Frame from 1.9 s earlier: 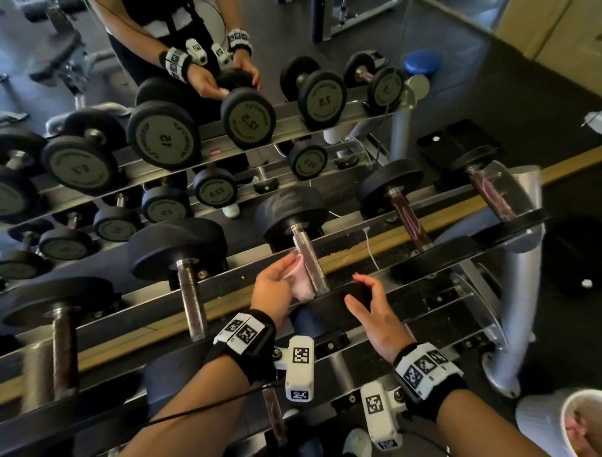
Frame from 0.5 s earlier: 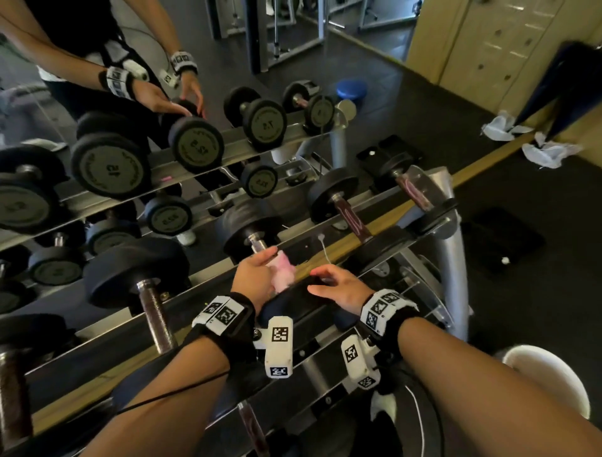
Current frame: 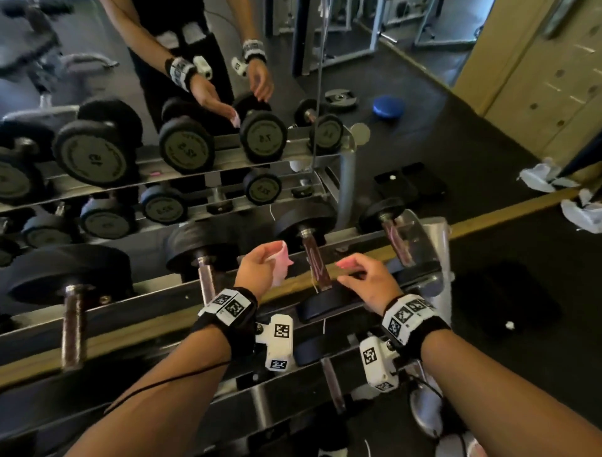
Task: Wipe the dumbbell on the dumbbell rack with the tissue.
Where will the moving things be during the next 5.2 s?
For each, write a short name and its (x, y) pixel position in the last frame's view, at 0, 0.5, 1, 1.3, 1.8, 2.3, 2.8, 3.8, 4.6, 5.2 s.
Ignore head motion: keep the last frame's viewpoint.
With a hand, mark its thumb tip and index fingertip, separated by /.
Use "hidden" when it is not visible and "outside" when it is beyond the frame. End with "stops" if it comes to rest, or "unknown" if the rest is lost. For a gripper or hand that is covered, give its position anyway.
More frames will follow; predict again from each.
pink tissue: (279, 263) (299, 254) (307, 278) (297, 258) (309, 279) (315, 280) (315, 278) (307, 273) (301, 274) (304, 277)
left hand: (272, 262)/(282, 250) (301, 252)/(303, 240) (309, 272)/(314, 263) (296, 255)/(297, 243) (308, 274)/(314, 272) (319, 284)/(326, 283) (325, 277)/(328, 285) (305, 271)/(308, 256) (296, 274)/(303, 260) (296, 266)/(307, 264)
right hand: (337, 282)/(336, 270) (342, 290)/(345, 285) (344, 288)/(345, 286) (345, 287)/(346, 284) stops

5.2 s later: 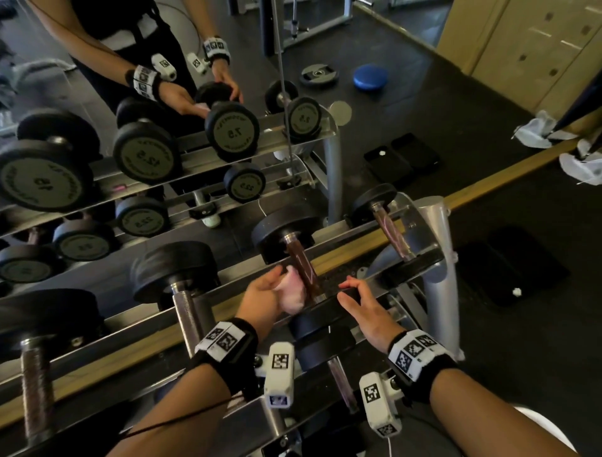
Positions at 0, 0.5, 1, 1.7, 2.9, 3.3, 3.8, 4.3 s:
pink tissue: (292, 289) (302, 295) (300, 286) (303, 291) (322, 253) (312, 254) (320, 255) (327, 265)
left hand: (281, 277)/(293, 274) (298, 287)/(313, 283) (300, 275)/(310, 270) (282, 307)/(292, 252) (301, 295)/(275, 281) (304, 307)/(282, 292) (308, 307)/(288, 296) (304, 308)/(289, 297)
right hand: (338, 295)/(338, 288) (338, 296)/(339, 287) (339, 295)/(340, 286) (318, 278)/(314, 261) (325, 250)/(317, 250) (310, 250)/(299, 250) (325, 247)/(312, 247) (331, 260)/(317, 259)

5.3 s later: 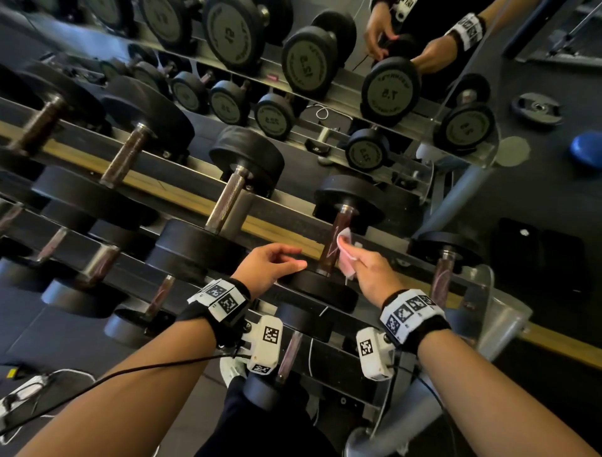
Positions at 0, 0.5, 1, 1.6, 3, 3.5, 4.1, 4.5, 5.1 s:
pink tissue: (345, 253) (347, 238) (350, 273) (347, 218) (330, 249) (332, 237) (366, 231) (335, 257) (340, 246)
right hand: (343, 244)/(331, 249) (346, 235)/(335, 229) (353, 260)/(342, 267) (347, 236)/(336, 221) (352, 264)/(326, 238) (360, 254)/(326, 226) (384, 230)/(374, 221) (337, 267)/(323, 262) (336, 254)/(324, 250)

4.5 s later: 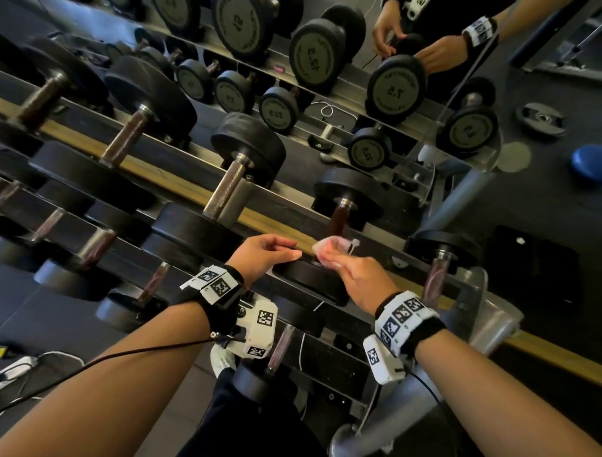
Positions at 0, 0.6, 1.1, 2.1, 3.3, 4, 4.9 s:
pink tissue: (331, 250) (336, 239) (351, 245) (346, 261) (350, 258) (344, 246) (330, 225)
right hand: (332, 259)/(319, 254) (332, 246)/(321, 241) (353, 234)/(351, 220) (350, 264)/(343, 238) (354, 257)/(346, 246) (350, 241)/(337, 240) (327, 246)/(316, 241)

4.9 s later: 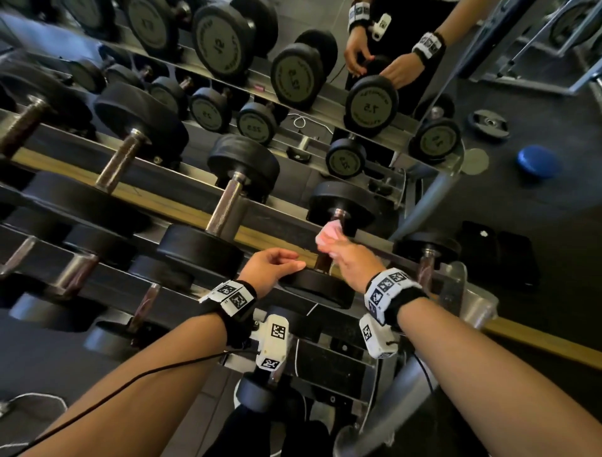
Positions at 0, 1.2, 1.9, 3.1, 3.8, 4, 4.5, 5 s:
pink tissue: (329, 235) (467, 294) (437, 276) (465, 283) (437, 311) (441, 267) (425, 301) (420, 298)
left hand: (302, 267)/(298, 258) (404, 300)/(413, 288) (420, 322)/(407, 304) (419, 321)/(408, 307) (417, 320)/(405, 305) (417, 321)/(405, 304) (416, 323)/(405, 305) (418, 322)/(391, 304)
right hand: (329, 254)/(317, 250) (475, 286)/(474, 286) (433, 283)/(428, 266) (465, 275)/(449, 276) (443, 313)/(437, 321) (453, 279)/(436, 272) (432, 304)/(412, 305) (436, 317)/(412, 307)

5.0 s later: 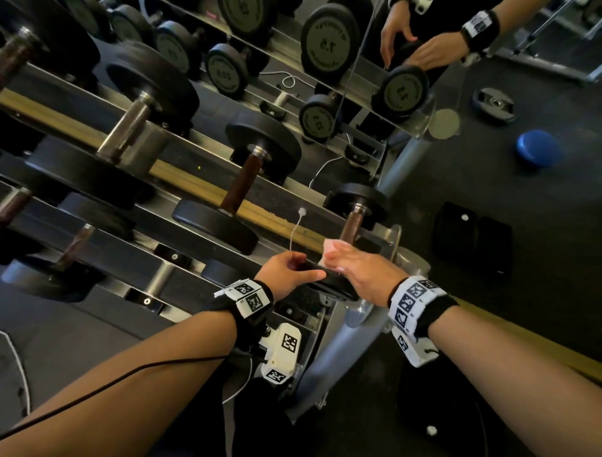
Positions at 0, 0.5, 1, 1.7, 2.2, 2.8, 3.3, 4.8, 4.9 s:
pink tissue: (333, 253) (329, 256) (334, 246) (345, 257) (363, 244) (363, 258) (355, 268) (349, 273) (350, 274)
left hand: (324, 276)/(308, 258) (325, 277)/(305, 254) (325, 276)/(311, 262) (323, 274)/(313, 258) (323, 274)/(313, 261) (323, 275)/(315, 260) (322, 274)/(318, 259) (318, 282)/(316, 274) (318, 282)/(316, 274)
right hand: (347, 273)/(323, 261) (337, 276)/(320, 270) (352, 274)/(326, 254) (349, 268)/(335, 267) (366, 243)/(365, 223) (366, 264)/(367, 235) (355, 270)/(348, 249) (352, 266)/(355, 250) (351, 273)/(352, 253)

